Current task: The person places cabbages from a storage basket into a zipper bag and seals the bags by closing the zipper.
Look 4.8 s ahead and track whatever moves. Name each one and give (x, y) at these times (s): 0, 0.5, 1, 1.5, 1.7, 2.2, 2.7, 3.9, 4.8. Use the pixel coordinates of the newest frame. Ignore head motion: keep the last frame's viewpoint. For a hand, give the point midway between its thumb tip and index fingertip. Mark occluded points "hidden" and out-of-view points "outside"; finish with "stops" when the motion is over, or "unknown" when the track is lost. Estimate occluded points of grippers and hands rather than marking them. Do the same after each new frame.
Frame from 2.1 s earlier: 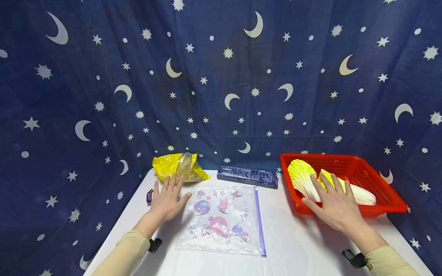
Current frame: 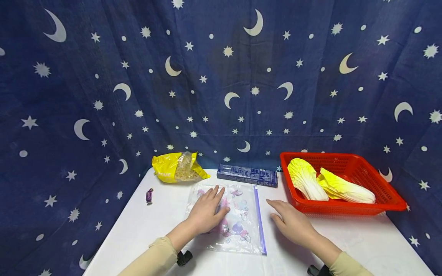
clear printed zipper bag with purple zip: (224, 218) (224, 218) (224, 218) (224, 218) (224, 216) (222, 216) (220, 215) (224, 214) (234, 214)
left hand: (227, 199) (248, 207) (257, 207) (259, 211) (257, 210) (249, 204) (248, 204) (244, 198) (226, 188)
right hand: (271, 209) (275, 212) (276, 213) (277, 213) (277, 213) (269, 210) (258, 208) (257, 195) (260, 191)

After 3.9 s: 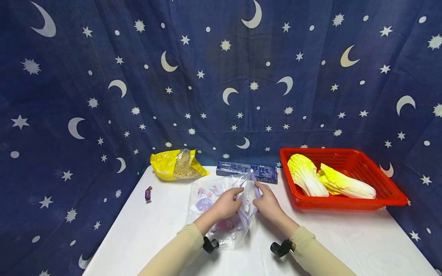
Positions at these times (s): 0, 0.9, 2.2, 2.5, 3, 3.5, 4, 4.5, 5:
clear printed zipper bag with purple zip: (224, 212) (233, 212) (234, 209) (230, 206) stops
left hand: (244, 195) (225, 186) (226, 189) (225, 187) (224, 188) (223, 189) (224, 190) (225, 191) (228, 189)

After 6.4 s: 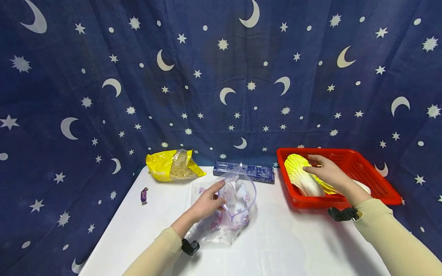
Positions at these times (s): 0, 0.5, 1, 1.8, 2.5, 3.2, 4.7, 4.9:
broad yellow and white napa cabbage: (303, 176) (303, 176) (303, 176) (303, 176) (303, 175) (304, 169) (288, 158) (283, 161)
right hand: (308, 163) (315, 171) (319, 178) (314, 181) (312, 179) (311, 172) (299, 159) (294, 162)

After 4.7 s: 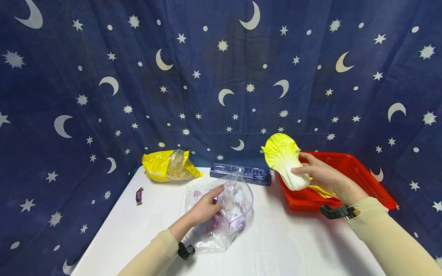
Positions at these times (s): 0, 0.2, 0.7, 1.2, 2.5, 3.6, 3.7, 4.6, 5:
clear printed zipper bag with purple zip: (220, 212) (220, 212) (220, 212) (219, 213) (215, 213) (213, 210) (214, 210) (212, 205) (212, 204)
broad yellow and white napa cabbage: (286, 161) (280, 164) (267, 174) (255, 185) (251, 208) (247, 202) (248, 202) (246, 196) (243, 195)
right hand: (297, 162) (291, 165) (277, 178) (266, 187) (257, 208) (251, 203) (250, 203) (249, 192) (249, 193)

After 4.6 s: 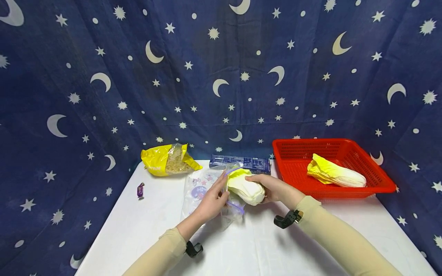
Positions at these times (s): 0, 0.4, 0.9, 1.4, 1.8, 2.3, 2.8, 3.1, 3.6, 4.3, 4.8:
clear printed zipper bag with purple zip: (211, 197) (211, 196) (214, 196) (214, 196) (217, 193) (219, 194) (221, 195) (221, 195) (223, 196) (226, 193) (225, 184)
broad yellow and white napa cabbage: (244, 187) (242, 186) (236, 185) (235, 185) (235, 186) (233, 187) (234, 189) (234, 189) (232, 187) (229, 179) (227, 169)
left hand: (230, 183) (232, 186) (230, 189) (228, 187) (230, 188) (229, 186) (228, 184) (227, 186) (222, 185) (215, 176) (212, 162)
right hand: (248, 183) (247, 184) (243, 184) (241, 187) (240, 187) (241, 186) (250, 194) (248, 198) (249, 187) (246, 174) (244, 162)

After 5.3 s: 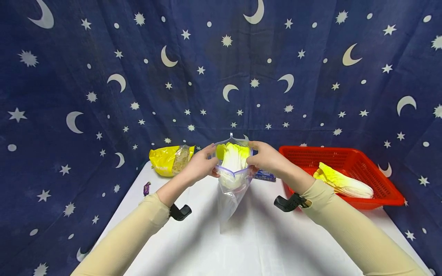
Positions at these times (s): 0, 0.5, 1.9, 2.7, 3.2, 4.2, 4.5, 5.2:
clear printed zipper bag with purple zip: (233, 179) (238, 177) (234, 169) (215, 171) (216, 178) (227, 183) (229, 184) (231, 186)
broad yellow and white napa cabbage: (233, 163) (237, 162) (233, 167) (208, 184) (208, 190) (215, 194) (215, 196) (215, 198)
left hand: (218, 154) (223, 156) (220, 142) (212, 141) (217, 152) (229, 160) (234, 163) (234, 166)
right hand: (250, 153) (250, 149) (251, 142) (241, 156) (240, 164) (257, 175) (260, 177) (315, 161)

